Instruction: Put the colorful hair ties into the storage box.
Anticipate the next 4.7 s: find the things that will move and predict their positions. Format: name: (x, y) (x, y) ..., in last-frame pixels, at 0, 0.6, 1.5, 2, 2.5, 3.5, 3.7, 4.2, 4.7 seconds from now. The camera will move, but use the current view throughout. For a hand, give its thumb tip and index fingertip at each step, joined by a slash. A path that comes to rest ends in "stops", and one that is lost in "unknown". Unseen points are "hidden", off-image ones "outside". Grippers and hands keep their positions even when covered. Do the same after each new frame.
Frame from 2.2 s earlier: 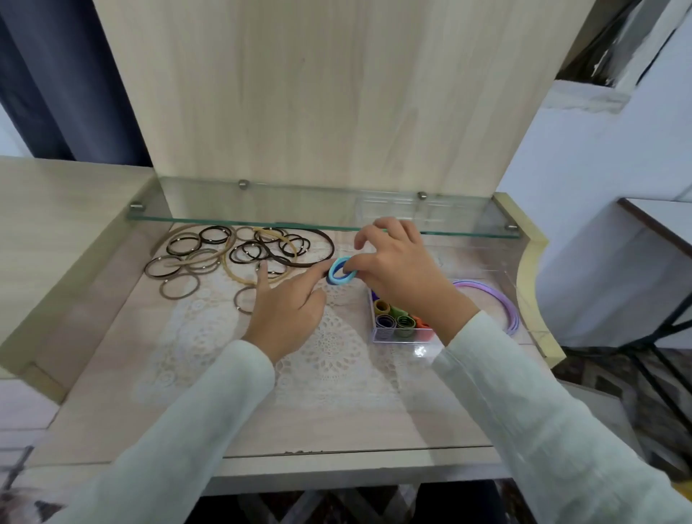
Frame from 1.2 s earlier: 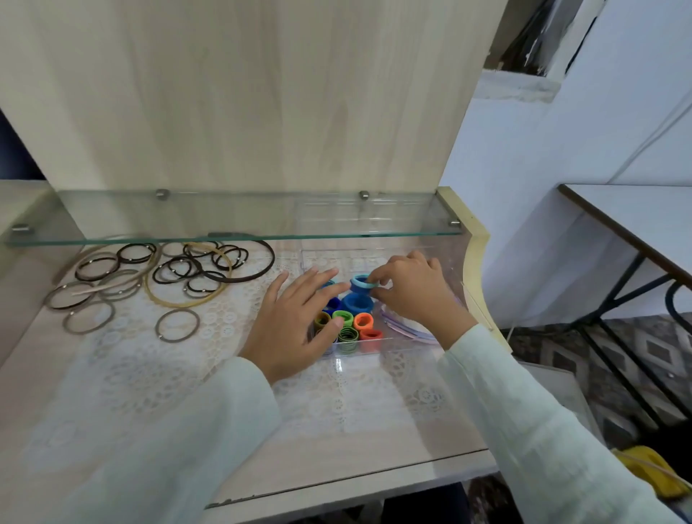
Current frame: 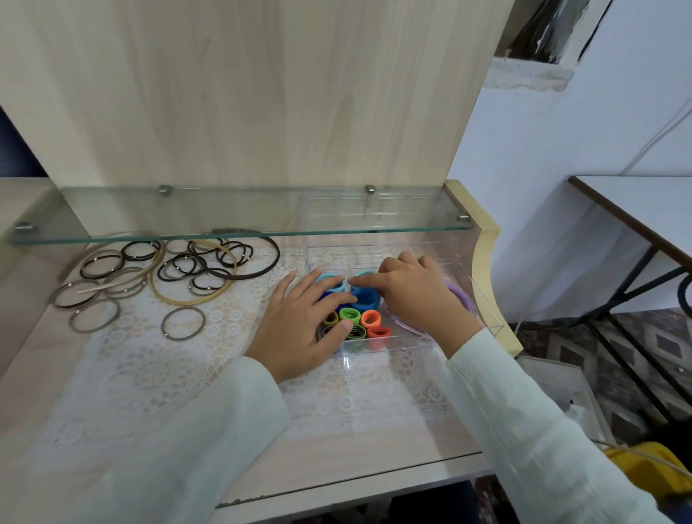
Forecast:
light blue hair tie: (365, 279) (358, 280) (354, 288) stops
left hand: (347, 316)/(354, 296) (349, 316)/(356, 289) (327, 295)/(330, 280) (316, 290)/(324, 282) (318, 290)/(324, 283) (333, 311)/(353, 310) stops
right hand: (375, 281)/(348, 268) (385, 280)/(365, 271) (386, 289)/(376, 266) (405, 289)/(393, 291) (402, 290)/(390, 293) (403, 304)/(390, 308) (402, 305)/(390, 309) (392, 310)/(383, 313) (370, 320)/(364, 327)

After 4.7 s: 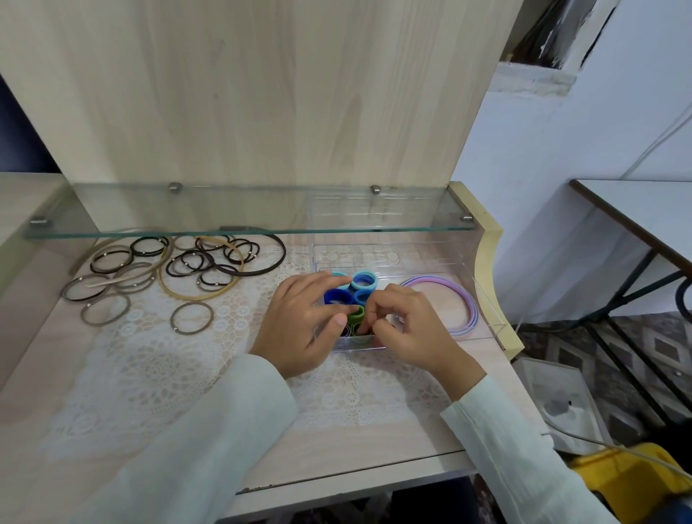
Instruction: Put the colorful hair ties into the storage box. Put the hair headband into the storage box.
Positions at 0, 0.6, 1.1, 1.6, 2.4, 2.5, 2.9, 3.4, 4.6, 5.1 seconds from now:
clear plastic drawer: (401, 312) (401, 312) (401, 312) (403, 312) (407, 296) (407, 294) (402, 284) (397, 263) (384, 234) (384, 233)
left hand: (340, 310)/(355, 309) (324, 290)/(335, 280) (338, 316)/(324, 276) (352, 345)/(322, 294) (348, 322)/(321, 276) (348, 318)/(320, 273) (347, 304)/(319, 263) (347, 282)/(320, 255) (325, 272)/(307, 242) (339, 288)/(306, 240)
right hand: (376, 316)/(370, 324) (435, 283)/(424, 281) (463, 307)/(479, 281) (445, 346)/(481, 292) (457, 333)/(494, 301) (457, 326)/(494, 294) (453, 314)/(489, 285) (443, 286)/(481, 265) (413, 268)/(435, 256) (388, 285)/(394, 265)

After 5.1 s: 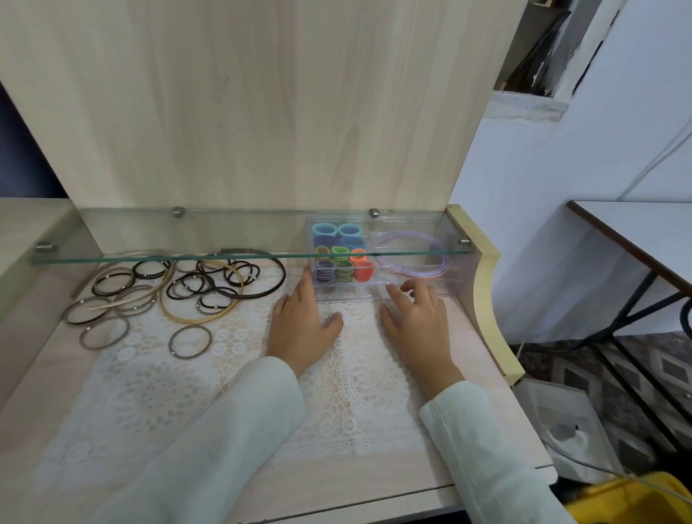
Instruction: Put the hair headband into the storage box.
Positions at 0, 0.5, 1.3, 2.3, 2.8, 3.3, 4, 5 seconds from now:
clear plastic drawer: (381, 287) (381, 288) (385, 299) (390, 322) (392, 333) (395, 338) (396, 338) (402, 337)
left hand: (338, 311)/(305, 262) (342, 312)/(306, 261) (329, 295)/(308, 264) (326, 331)/(316, 311) (328, 343)/(314, 302) (336, 339)/(317, 301) (344, 343)/(327, 303) (220, 330)/(214, 302)
right hand: (387, 307)/(393, 288) (388, 309)/(395, 292) (406, 333)/(397, 304) (458, 325)/(468, 316) (462, 333)/(473, 315) (464, 338)/(474, 319) (462, 335)/(466, 306) (296, 323)/(299, 315)

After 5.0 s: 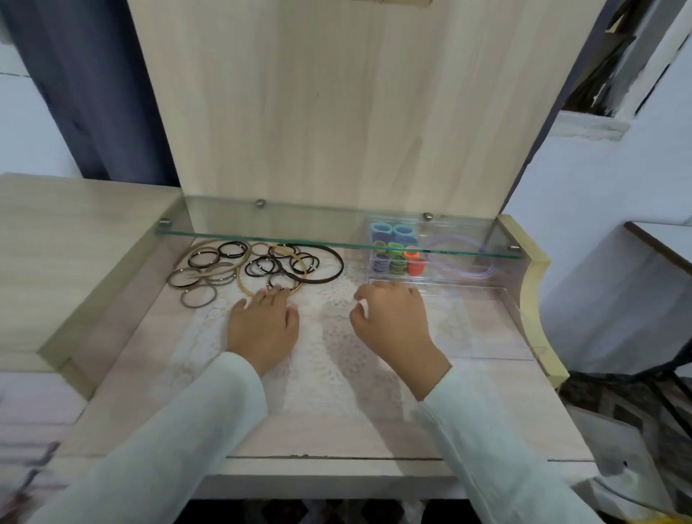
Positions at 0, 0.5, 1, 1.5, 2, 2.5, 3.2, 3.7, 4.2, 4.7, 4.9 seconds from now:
yellow headband: (254, 295) (267, 308) (269, 313) (258, 288) (242, 249) (226, 249) (225, 267) (216, 268) (216, 266) (215, 263) (192, 264)
dark brown headband: (343, 264) (344, 264) (345, 267) (339, 270) (334, 267) (328, 244) (258, 250) (239, 258) (235, 256) (224, 253) (202, 249)
left hand: (289, 303)/(285, 280) (272, 306)/(269, 299) (263, 305)/(264, 307) (246, 285)/(248, 287) (228, 248)/(235, 252) (222, 242)/(223, 254) (245, 238)/(248, 253) (229, 238)/(233, 258) (230, 236)/(241, 256) (223, 239)/(233, 258) (199, 239)/(208, 252)
right hand: (357, 301)/(358, 296) (326, 299)/(325, 278) (336, 298)/(333, 282) (334, 290)/(330, 282) (328, 269)/(328, 258) (329, 246)/(319, 240) (255, 253)/(243, 246) (238, 262)/(222, 257) (236, 265)/(228, 253) (248, 246)/(240, 246) (258, 287)/(253, 280)

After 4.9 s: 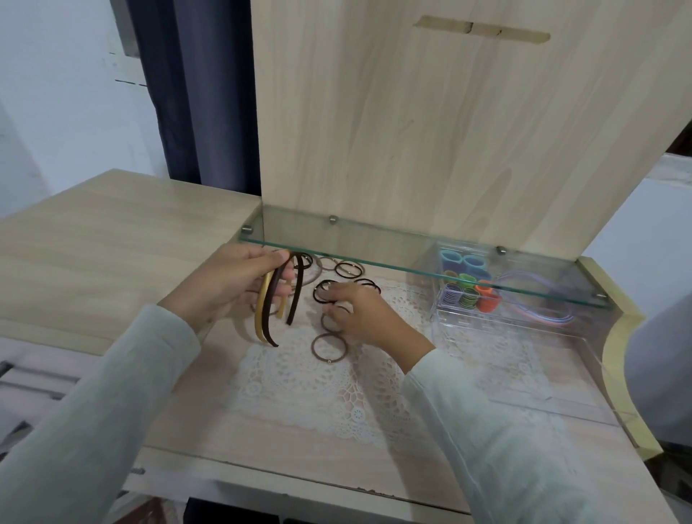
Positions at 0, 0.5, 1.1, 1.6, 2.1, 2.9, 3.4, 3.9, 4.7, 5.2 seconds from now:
yellow headband: (270, 273) (244, 278) (242, 275) (263, 286) (280, 287) (278, 288) (282, 286) (284, 286) (287, 273) (294, 272)
dark brown headband: (284, 261) (259, 266) (257, 264) (274, 283) (288, 287) (287, 288) (292, 284) (292, 285) (299, 271) (303, 270)
beige headband: (290, 275) (290, 275) (307, 282) (319, 286) (298, 286) (296, 282) (303, 279) (303, 283) (312, 273) (316, 272)
left hand: (287, 252)/(293, 266) (263, 258)/(268, 271) (261, 250)/(268, 271) (284, 269)/(288, 274) (297, 271)/(300, 279) (296, 267)/(308, 275) (298, 264)/(310, 270) (301, 264)/(310, 268) (277, 293)/(266, 273) (297, 295)/(298, 294)
right hand: (330, 304)/(323, 296) (328, 296)/(311, 267) (344, 287)/(337, 283) (357, 290)/(334, 285) (328, 296)/(296, 300) (321, 282)/(307, 278) (286, 298)/(304, 300) (283, 326)/(273, 317) (296, 335)/(284, 327) (301, 341)/(290, 333)

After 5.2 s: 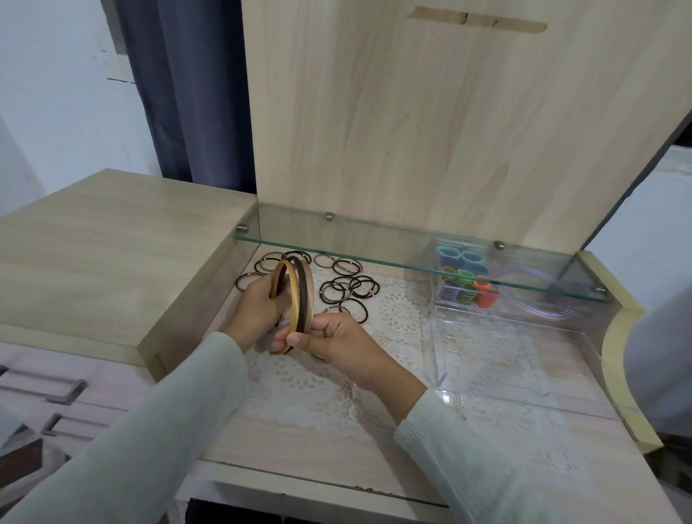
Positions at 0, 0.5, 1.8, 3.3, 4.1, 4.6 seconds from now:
yellow headband: (290, 270) (321, 253) (523, 283) (526, 332) stops
dark brown headband: (298, 268) (328, 252) (525, 280) (528, 328) stops
beige headband: (307, 271) (339, 260) (525, 286) (527, 336) stops
left hand: (294, 293)/(294, 293) (292, 280)/(302, 287) (486, 302)/(479, 303) (488, 351)/(489, 343) (489, 337)/(497, 339) (487, 342)/(499, 333)
right hand: (298, 340)/(286, 333) (337, 321)/(325, 317) (550, 332)/(552, 337) (553, 366)/(554, 352) (555, 359)/(558, 350) (557, 365)/(561, 353)

